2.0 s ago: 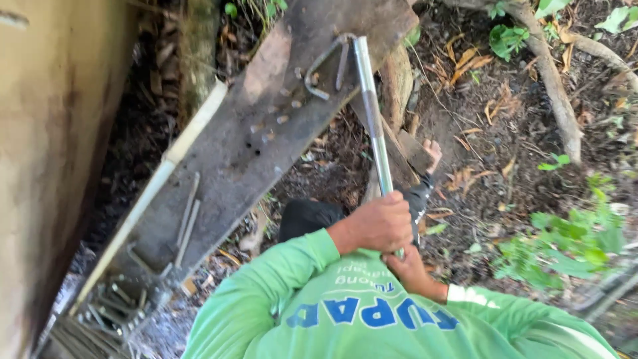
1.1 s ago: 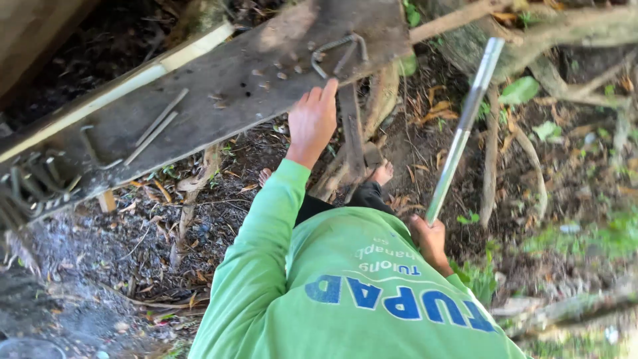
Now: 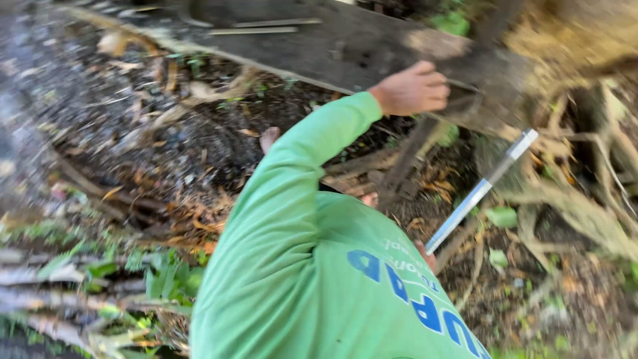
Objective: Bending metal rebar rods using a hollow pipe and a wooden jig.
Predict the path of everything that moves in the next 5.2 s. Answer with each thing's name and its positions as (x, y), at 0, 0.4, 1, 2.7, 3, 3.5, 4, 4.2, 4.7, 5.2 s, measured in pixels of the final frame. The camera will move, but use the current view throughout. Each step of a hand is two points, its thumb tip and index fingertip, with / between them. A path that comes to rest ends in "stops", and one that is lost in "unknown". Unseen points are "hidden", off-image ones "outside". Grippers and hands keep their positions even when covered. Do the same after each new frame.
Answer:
hollow silver metal pipe: (480, 191) (475, 174) (374, 126) (358, 73) (368, 81) (368, 111) (376, 90) (357, 87) (362, 101) (345, 119)
bent C-shaped rebar piece: (459, 86) (457, 85) (457, 85) (457, 85) (457, 85) (457, 85) (459, 75) (460, 71) (447, 65) (445, 61)
left hand: (436, 100)/(442, 98) (448, 200)/(452, 178) (343, 148)/(336, 142) (333, 108)/(330, 90) (340, 108)/(334, 92) (335, 127)/(338, 110) (337, 109)/(348, 90) (330, 113)/(328, 100) (343, 128)/(336, 125) (340, 138)/(333, 133)
right hand: (410, 236)/(413, 247) (407, 248)/(409, 258) (425, 164)/(426, 166) (375, 181)/(374, 182) (390, 183)/(390, 184) (389, 195)/(388, 195) (425, 169)/(428, 168) (461, 101)/(485, 94) (469, 86)/(474, 83) (469, 70)/(469, 75)

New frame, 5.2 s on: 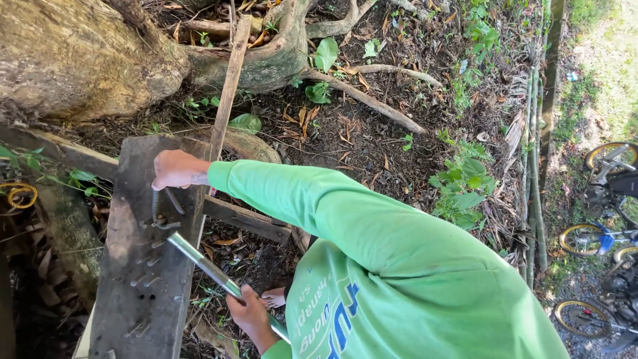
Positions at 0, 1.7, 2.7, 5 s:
hollow silver metal pipe: (227, 285) (270, 318) (245, 293) hidden
bent C-shaped rebar piece: (155, 204) hidden hidden (156, 237)
left hand: (246, 289)/(244, 292) (278, 312)/(264, 313) (261, 308)/(248, 304) unknown

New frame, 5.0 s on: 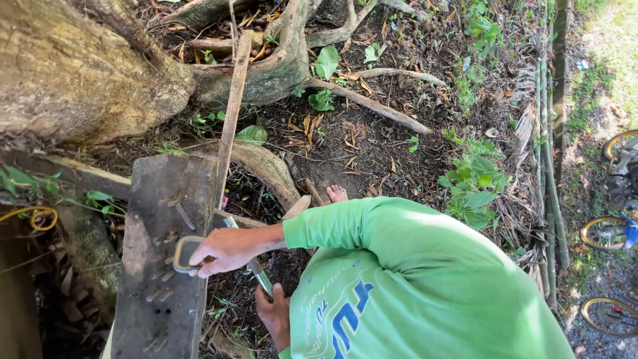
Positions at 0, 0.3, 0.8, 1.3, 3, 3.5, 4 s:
hollow silver metal pipe: hidden (267, 276) (266, 264) (293, 330) outside outside outside
bent C-shaped rebar piece: (178, 253) (155, 244) (171, 234) outside outside outside outside
right hand: (201, 278)/(195, 275) (200, 267)/(189, 265) (208, 242)/(203, 239) outside outside outside outside

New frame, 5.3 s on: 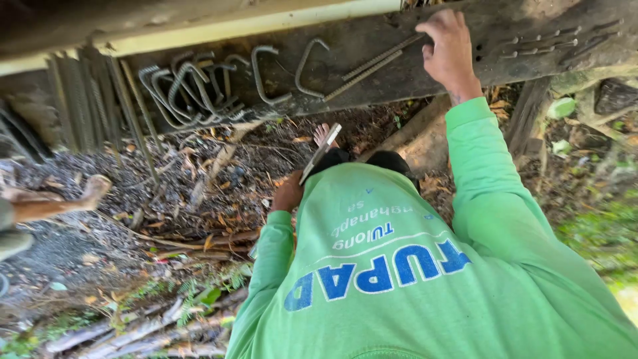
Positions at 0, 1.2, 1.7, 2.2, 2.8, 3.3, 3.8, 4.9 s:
hollow silver metal pipe: (313, 164) (348, 158) (409, 152) (416, 166) (615, 68) (557, 94) outside (633, 62)
short rebar rod: (384, 57) (520, 35) (615, 28) (587, 28) (575, 31) (565, 32) (578, 35) (578, 35)
left hand: (305, 181)/(303, 170) (346, 175)/(340, 166) (404, 170)/(395, 159) (413, 183)/(403, 175) (561, 128)/(569, 95) (538, 142)/(532, 112) (615, 119)/(624, 87) (385, 69)/(382, 51)
right hand: (428, 43)/(421, 33) (577, 27)/(571, 28) outside (632, 11)/(628, 12) (622, 32)/(635, 18) (609, 36)/(620, 21) (593, 122)/(589, 101) (607, 133)/(615, 144)

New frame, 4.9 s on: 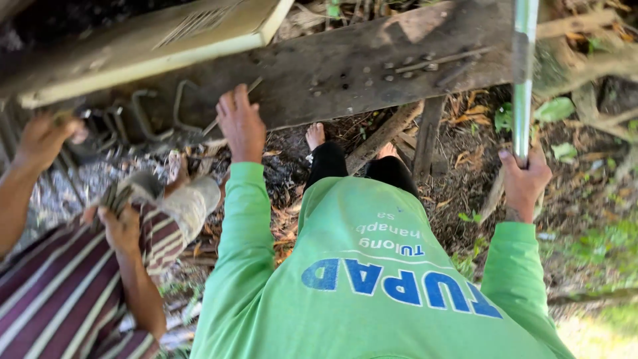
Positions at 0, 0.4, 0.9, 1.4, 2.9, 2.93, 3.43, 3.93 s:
hollow silver metal pipe: (523, 80) (528, 80) (584, 67) (598, 58) (585, 21) (586, 22) (576, 27) (578, 43)
short rebar rod: (444, 60) (444, 60) (444, 60) (444, 60) (462, 56) stops
short rebar rod: (233, 106) (281, 95) (289, 111) (291, 96) (304, 105) stops
left hand: (255, 105)/(244, 90) (297, 89)/(298, 85) (289, 110)/(292, 103) (295, 94)/(298, 83) (462, 55)/(461, 57) stops
right hand: (506, 154)/(514, 165) (549, 144)/(567, 158) (636, 101)/outside outside outside outside outside outside

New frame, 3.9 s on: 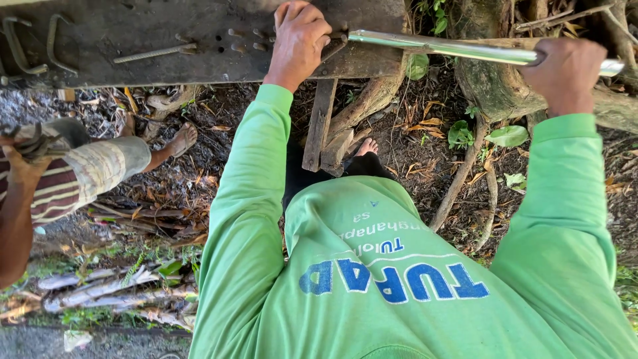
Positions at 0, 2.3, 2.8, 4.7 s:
hollow silver metal pipe: (483, 53) (333, 199) (337, 152) (468, 121)
short rebar rod: (334, 35) hidden (333, 14) hidden
left hand: (330, 37)/(327, 36) (335, 195)/(337, 196) (322, 197)/(320, 193) outside
right hand: (549, 57)/(542, 58) (329, 206)/(335, 207) (300, 216)/(302, 223) (408, 208)/(412, 213)

